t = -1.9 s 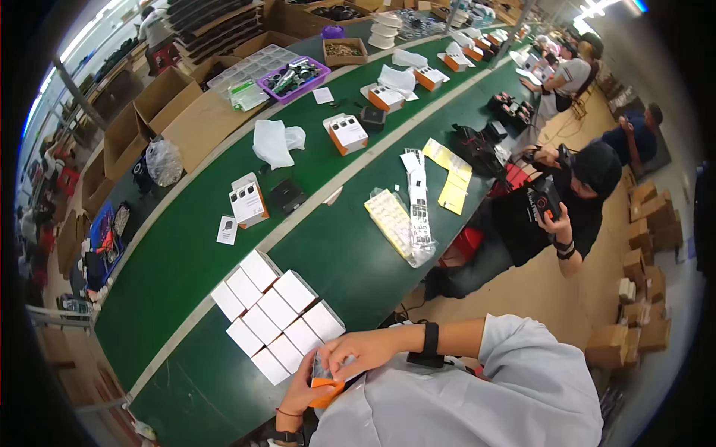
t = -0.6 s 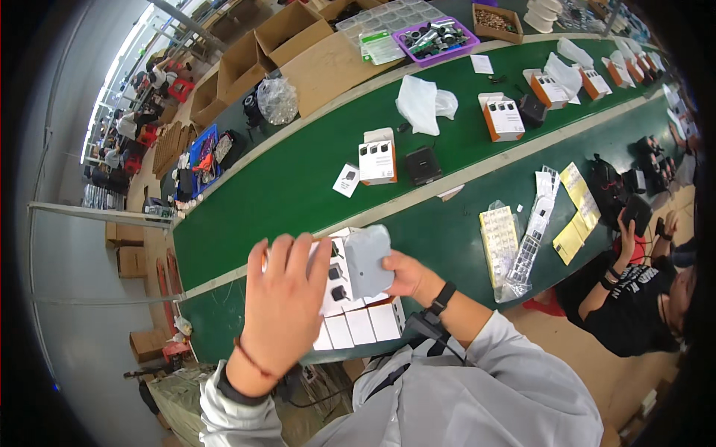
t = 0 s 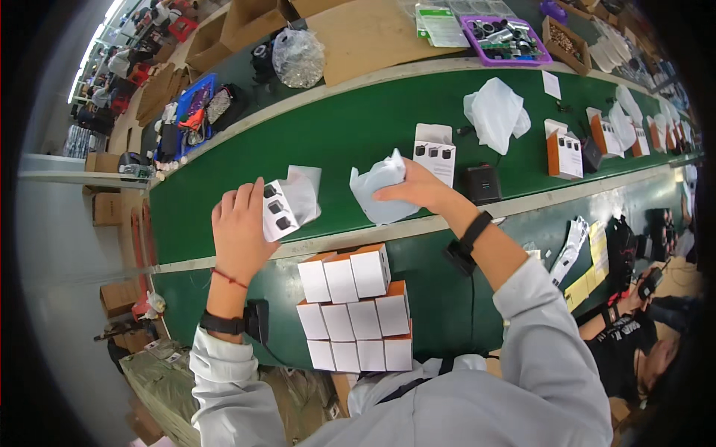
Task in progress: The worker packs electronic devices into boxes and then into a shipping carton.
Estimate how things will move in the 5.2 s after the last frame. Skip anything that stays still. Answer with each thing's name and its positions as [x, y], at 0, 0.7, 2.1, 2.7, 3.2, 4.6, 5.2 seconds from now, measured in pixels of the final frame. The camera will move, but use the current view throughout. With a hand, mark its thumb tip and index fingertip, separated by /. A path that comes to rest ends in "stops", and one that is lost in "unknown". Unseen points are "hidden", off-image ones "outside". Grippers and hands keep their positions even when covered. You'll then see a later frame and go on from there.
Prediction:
white and orange product box: [280, 209] [428, 170] stops
white and orange product box: [393, 311] [393, 311] [391, 300] [435, 347] hidden [396, 357] [382, 332]
white foam wrapping bag: [380, 190] [447, 151] stops
small black speaker: [383, 192] hidden [497, 174] stops
left hand: [270, 239]/[267, 187] [309, 212]/[285, 189] [351, 363]/[351, 359] [426, 365]/[433, 341] [411, 390]/[417, 340] [407, 426]/[428, 428] [376, 404]/[383, 378]
right hand: [376, 195]/[372, 176] [368, 175]/[358, 150] [388, 316]/[387, 276] [445, 313]/[424, 327] [418, 434]/[397, 407] [405, 301]/[370, 309] [394, 315]/[371, 290]

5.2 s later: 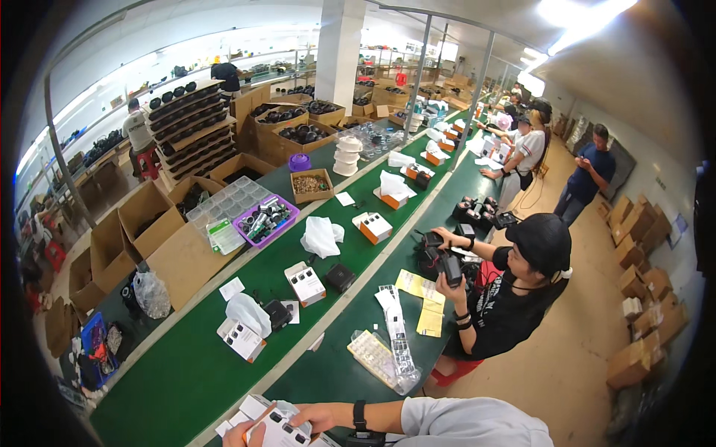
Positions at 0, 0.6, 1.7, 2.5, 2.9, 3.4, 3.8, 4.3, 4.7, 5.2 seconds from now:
white and orange product box: [280, 429] [180, 404] [248, 322] stops
white and orange product box: [254, 407] [254, 407] [254, 407] [262, 410] [269, 392] [328, 434] outside outside outside outside
white foam wrapping bag: [289, 411] [241, 379] [251, 340] [218, 307] stops
small black speaker: hidden [237, 373] hidden [253, 320] stops
left hand: outside/[261, 426] [192, 422]/[153, 391] outside outside [316, 435]/[279, 416] [339, 444]/[302, 420] outside/[309, 444] outside outside/[330, 445] outside
right hand: [288, 422]/[270, 419] [215, 371]/[218, 358] [245, 352]/[241, 351] [278, 405]/[245, 393] [275, 391]/[283, 377] [339, 433]/[332, 419] outside outside outside outside

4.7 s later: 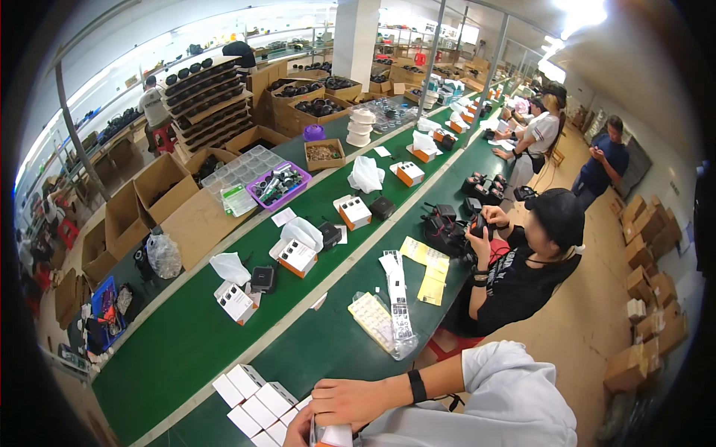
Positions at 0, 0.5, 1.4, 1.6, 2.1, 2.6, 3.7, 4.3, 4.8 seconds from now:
white and orange product box: [332, 434] [325, 434] [308, 398] [285, 392] [214, 353] [248, 301] stops
white foam wrapping bag: hidden hidden [323, 369] [323, 366] [257, 330] [254, 297] [277, 297] [201, 280] [209, 307]
small black speaker: hidden hidden hidden [297, 359] [232, 318] hidden [241, 290] [241, 290] [266, 281]
left hand: outside/[316, 404] outside/[315, 430] [301, 412]/[264, 361] [268, 404]/[235, 363] [218, 361]/[191, 360] [244, 434]/[225, 422] outside outside outside
right hand: [342, 429]/[325, 421] [343, 427]/[344, 426] [323, 364]/[296, 364] [302, 353]/[280, 353] [237, 326]/[223, 310] [248, 305]/[243, 303] [271, 301]/[272, 299] [232, 326]/[218, 318] [254, 296]/[250, 278]

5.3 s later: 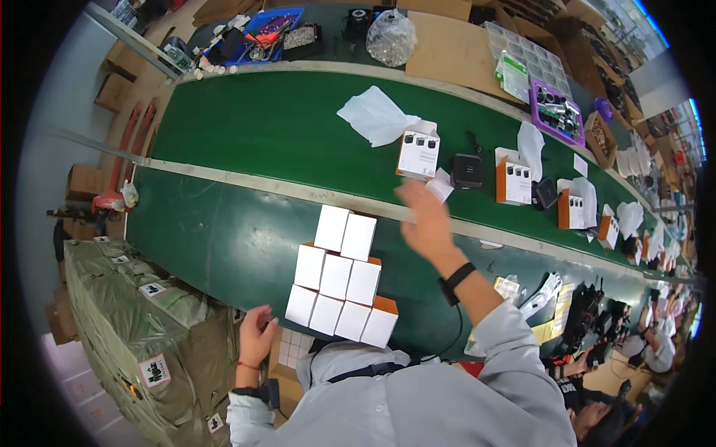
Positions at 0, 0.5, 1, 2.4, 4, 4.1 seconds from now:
white and orange product box: [358, 237] [391, 247] [422, 320] [318, 217] [297, 158] [302, 154]
left hand: [275, 322]/[269, 310] [369, 331]/[370, 312] [419, 353]/[430, 305] [354, 266]/[389, 227] [332, 149]/[345, 106] [329, 149]/[336, 105]
right hand: [405, 220]/[402, 191] [400, 249]/[386, 235] [418, 329]/[446, 294] [403, 264]/[382, 249] [418, 150]/[418, 137] [419, 153]/[420, 138]

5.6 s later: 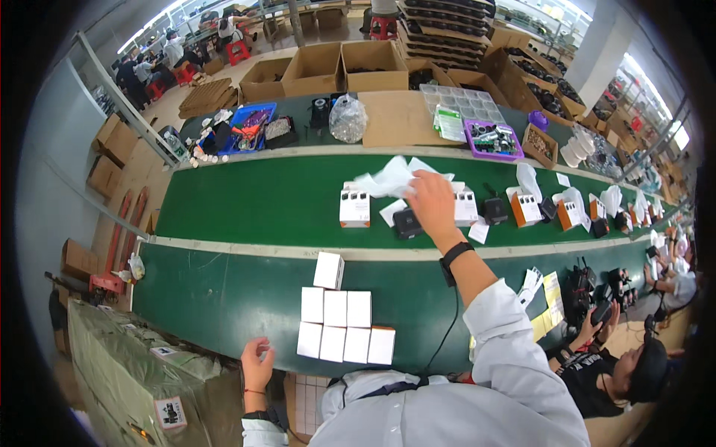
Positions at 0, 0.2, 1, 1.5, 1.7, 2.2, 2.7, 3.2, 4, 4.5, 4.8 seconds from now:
white and orange product box: [381, 345] [381, 345] [442, 349] [427, 372] [426, 381] [420, 377] [414, 374] [409, 370] [359, 318] [389, 305] [383, 308]
white foam wrapping bag: [387, 179] [447, 167] stops
left hand: [269, 350]/[263, 341] [279, 359]/[272, 346] [407, 367]/[415, 332] [429, 399]/[422, 347] [409, 410]/[419, 368] [398, 402]/[412, 367] [395, 400]/[409, 365] [381, 396]/[393, 362] [352, 338]/[369, 303] [385, 328]/[413, 302] [392, 335]/[431, 303]
right hand: [409, 204]/[410, 185] [377, 337]/[372, 291] [437, 355]/[451, 337] [432, 395]/[429, 361] [428, 402]/[418, 379] [426, 401]/[407, 373] [420, 394]/[410, 372] [418, 403]/[419, 374] [376, 306]/[356, 310] [399, 279]/[372, 277] [392, 281]/[366, 278]

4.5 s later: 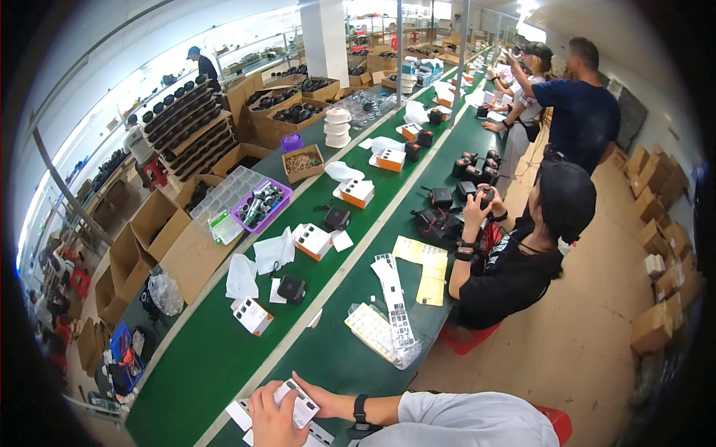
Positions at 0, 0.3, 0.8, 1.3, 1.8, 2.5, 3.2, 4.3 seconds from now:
white and orange product box: [295, 403] [290, 413] [275, 421] [212, 382] [210, 379] [211, 371] [228, 356] [228, 356]
white and orange product box: [239, 412] [239, 412] [239, 412] [239, 412] [239, 412] [239, 412] [239, 412] [346, 420]
white foam wrapping bag: hidden hidden [305, 387] [249, 345] [241, 329] [257, 325] [246, 309] [246, 309]
small black speaker: hidden hidden [320, 394] [265, 344] [267, 327] [270, 304] stops
left hand: [300, 424]/[290, 395] [298, 428]/[286, 393] [278, 439]/[232, 392] [215, 394]/[184, 363] [208, 388]/[180, 355] [209, 379]/[175, 356] [238, 412]/[210, 400] [370, 436]/[326, 409]
right hand: [291, 377]/[275, 393] [289, 383]/[274, 398] [308, 375]/[283, 378] [244, 347]/[238, 333] [240, 331]/[220, 308] [254, 333]/[253, 332] [285, 399]/[264, 400] [365, 430]/[334, 398]

